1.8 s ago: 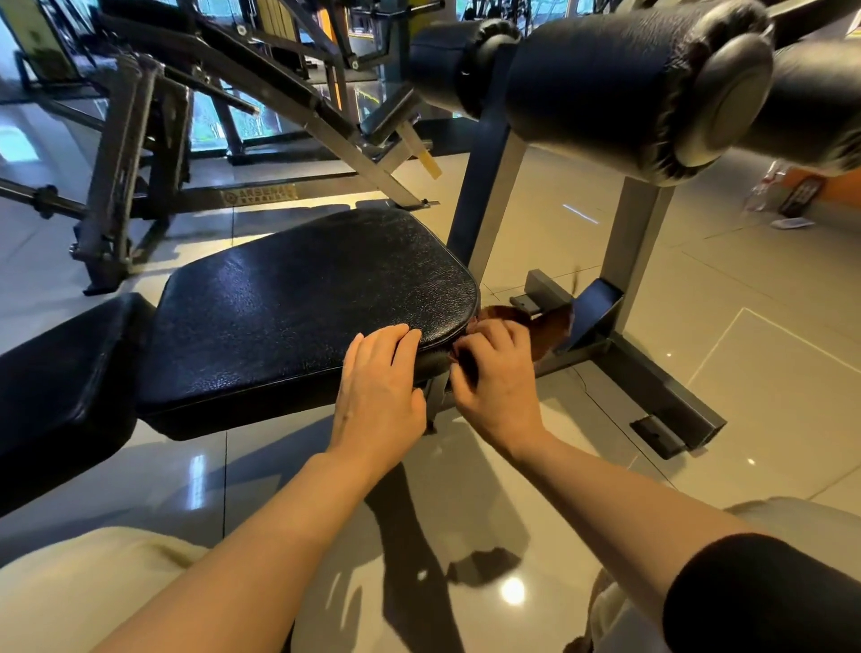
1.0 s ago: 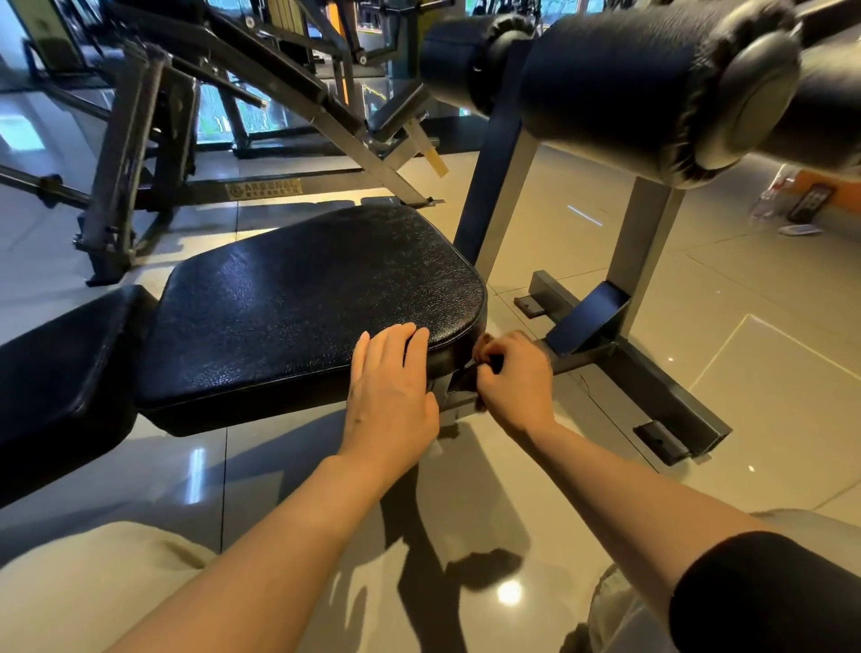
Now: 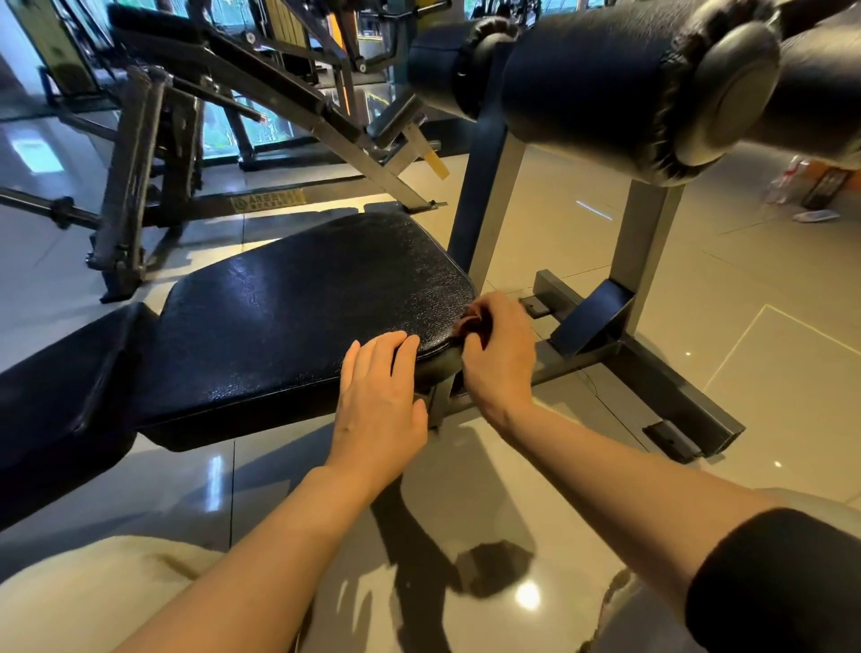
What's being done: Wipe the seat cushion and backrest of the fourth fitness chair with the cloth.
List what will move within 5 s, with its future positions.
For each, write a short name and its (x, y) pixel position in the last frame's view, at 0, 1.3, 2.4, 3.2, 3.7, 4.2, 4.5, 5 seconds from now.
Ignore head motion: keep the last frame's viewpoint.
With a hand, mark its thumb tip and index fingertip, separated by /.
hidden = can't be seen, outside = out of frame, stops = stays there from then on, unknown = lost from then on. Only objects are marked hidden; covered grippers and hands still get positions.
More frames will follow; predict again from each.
reddish-brown cloth: (472, 320) (469, 295) (459, 290) (448, 281) (437, 295) (437, 284) (430, 276) (428, 280)
left hand: (414, 402)/(412, 340) (417, 394)/(415, 334) (435, 340)/(439, 290) (411, 353)/(406, 294) (430, 349)/(427, 278) (419, 349)/(418, 279) (396, 307)/(401, 269) (409, 304)/(403, 260)
right hand: (474, 327)/(471, 303) (427, 322)/(432, 298) (437, 314)/(447, 294) (411, 321)/(410, 282) (422, 324)/(460, 299) (427, 314)/(450, 276) (443, 296)/(449, 268) (428, 302)/(439, 284)

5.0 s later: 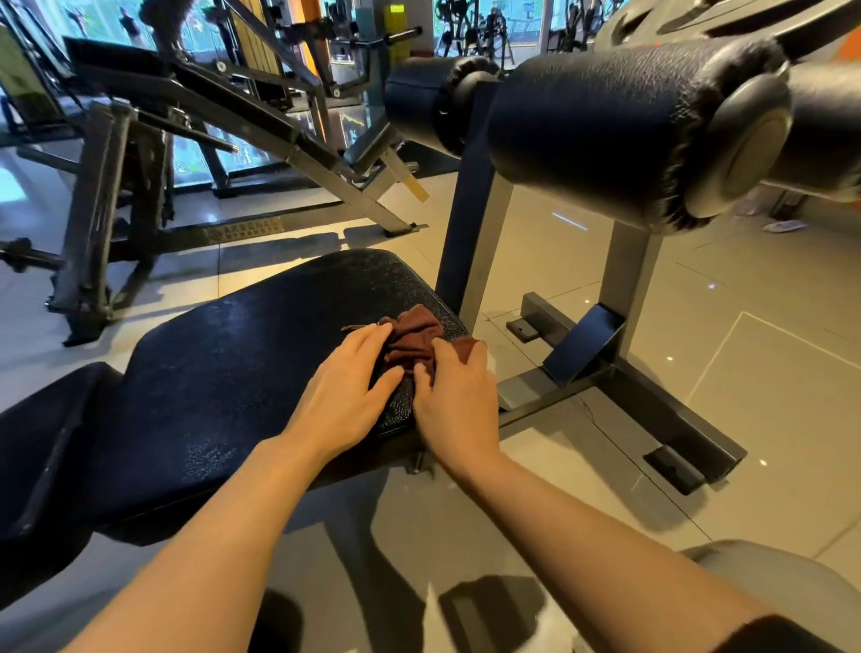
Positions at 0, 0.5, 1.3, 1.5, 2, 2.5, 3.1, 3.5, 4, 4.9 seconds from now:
reddish-brown cloth: (418, 337) (416, 336) (399, 325) (383, 320) (360, 294) (372, 284) (360, 269) (348, 262) (350, 268) (365, 292)
left hand: (400, 365)/(390, 315) (400, 370)/(390, 320) (396, 345)/(381, 296) (387, 339)/(373, 289) (365, 311)/(349, 270) (375, 301)/(358, 262) (362, 284)/(348, 252) (340, 288)/(332, 250) (348, 289)/(331, 264) (370, 319)/(344, 286)
right hand: (419, 361)/(431, 339) (439, 346)/(437, 329) (418, 335)/(404, 312) (403, 331)/(392, 306) (377, 313)/(372, 289) (383, 301)/(397, 273) (373, 283)/(379, 262) (342, 268)/(353, 248) (356, 272)/(360, 254) (372, 292)/(375, 271)

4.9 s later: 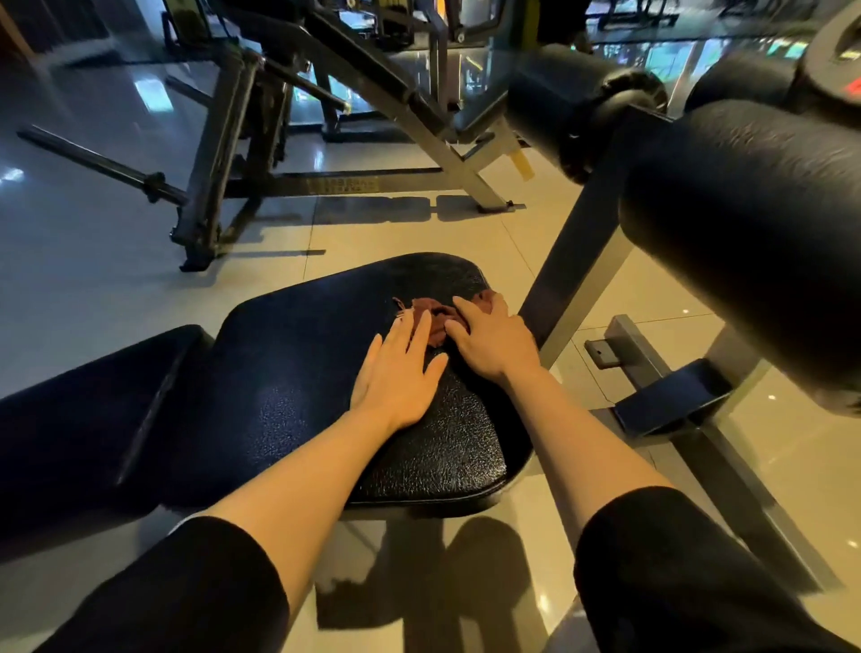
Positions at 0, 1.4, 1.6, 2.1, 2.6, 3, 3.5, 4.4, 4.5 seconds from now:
reddish-brown cloth: (441, 316) (466, 383) (466, 395) (462, 415) (551, 440) (541, 415) (549, 464) (518, 450) (526, 445)
left hand: (441, 350)/(421, 307) (462, 435)/(451, 376) (456, 448)/(452, 389) (437, 455)/(448, 406) (478, 484)/(492, 426) (467, 460)/(478, 407) (486, 463)/(495, 419) (494, 465)/(499, 414) (492, 465)/(506, 418)
right hand: (448, 319)/(457, 292) (490, 387)/(487, 363) (483, 419)/(492, 393) (472, 443)/(478, 419) (526, 443)/(535, 424) (531, 431)/(524, 405) (523, 475)/(560, 427) (493, 480)/(501, 421) (488, 477)/(499, 425)

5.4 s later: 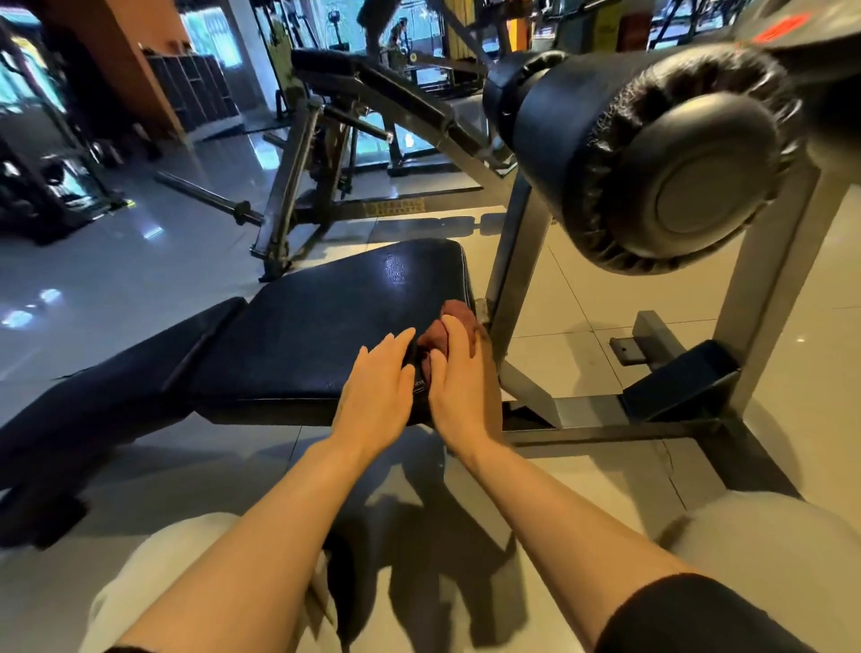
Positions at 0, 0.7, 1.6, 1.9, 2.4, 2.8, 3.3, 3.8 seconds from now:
reddish-brown cloth: (447, 330) (455, 328) (451, 323) (449, 355) (474, 355) (477, 328) (476, 333) (481, 363)
left hand: (406, 361)/(409, 323) (435, 364)/(436, 345) (429, 401)/(402, 354) (426, 414)/(397, 361) (451, 405)/(437, 350) (452, 400)/(439, 346) (447, 408)/(438, 349) (432, 429)/(419, 367)
right hand: (434, 348)/(438, 318) (453, 336)/(440, 320) (453, 331)/(437, 313) (443, 399)/(440, 356) (490, 370)/(480, 326) (499, 332)/(474, 309) (493, 341)/(473, 313) (486, 373)/(477, 343)

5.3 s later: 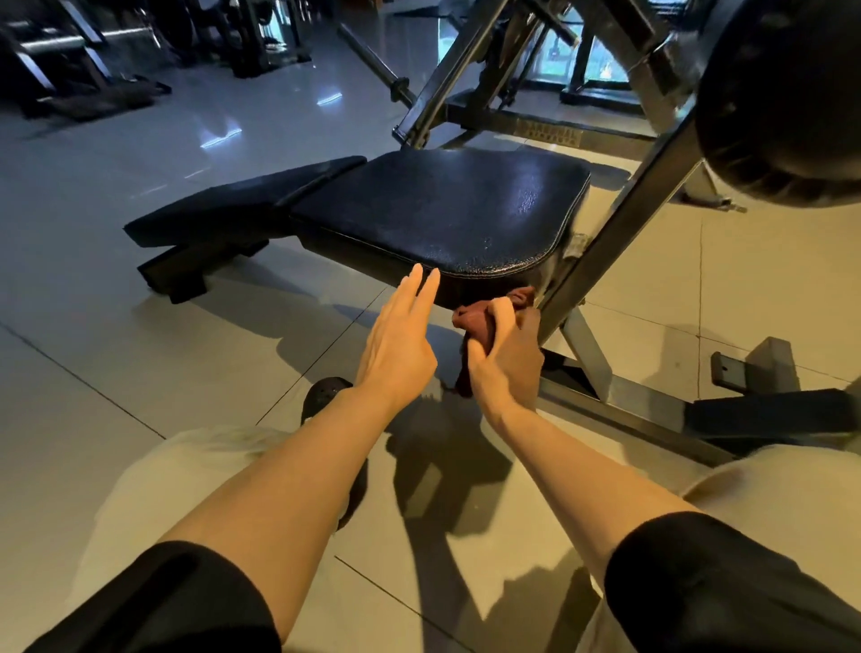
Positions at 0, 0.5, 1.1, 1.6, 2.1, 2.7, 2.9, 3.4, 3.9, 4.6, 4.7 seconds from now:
reddish-brown cloth: (484, 319) (480, 304) (478, 311) (524, 300) (459, 297) (447, 287) (363, 264) (352, 254) (332, 243) (250, 223) (249, 221)
left hand: (411, 333)/(427, 262) (416, 332)/(435, 266) (419, 322)/(438, 257) (405, 305)/(438, 254) (356, 280)/(384, 229) (316, 264)/(347, 218) (288, 267)/(309, 215) (291, 255)/(318, 212) (271, 239)/(297, 199) (227, 223)/(245, 188) (225, 222)/(243, 186)
right hand: (474, 326)/(498, 303) (477, 304)/(498, 289) (472, 312)/(486, 294) (529, 296)/(552, 289) (458, 295)/(482, 285) (437, 287)/(466, 280) (351, 270)/(368, 251) (340, 256)/(361, 241) (321, 244)/(342, 231) (245, 222)/(262, 211) (243, 221)/(258, 211)

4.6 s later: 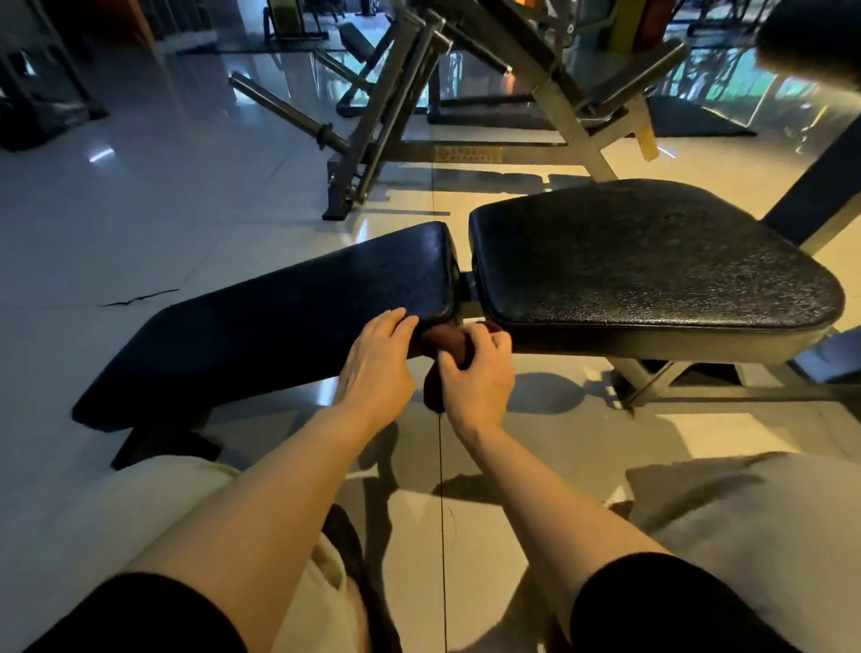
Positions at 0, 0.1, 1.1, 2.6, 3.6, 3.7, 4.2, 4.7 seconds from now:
reddish-brown cloth: (451, 343) (447, 341) (253, 370) (166, 391) (370, 346) (363, 344) (227, 372) (180, 388)
left hand: (399, 354)/(410, 301) (397, 353)/(405, 298) (181, 435)/(181, 381) (107, 437)/(115, 386) (267, 390)/(277, 343) (254, 397)/(261, 349) (142, 424)/(129, 378) (127, 430)/(128, 382)
right hand: (445, 345)/(460, 323) (440, 345)/(454, 325) (233, 384)/(250, 358) (148, 405)/(161, 388) (361, 342)/(378, 330) (353, 344)/(372, 332) (210, 382)/(226, 363) (156, 404)/(163, 389)

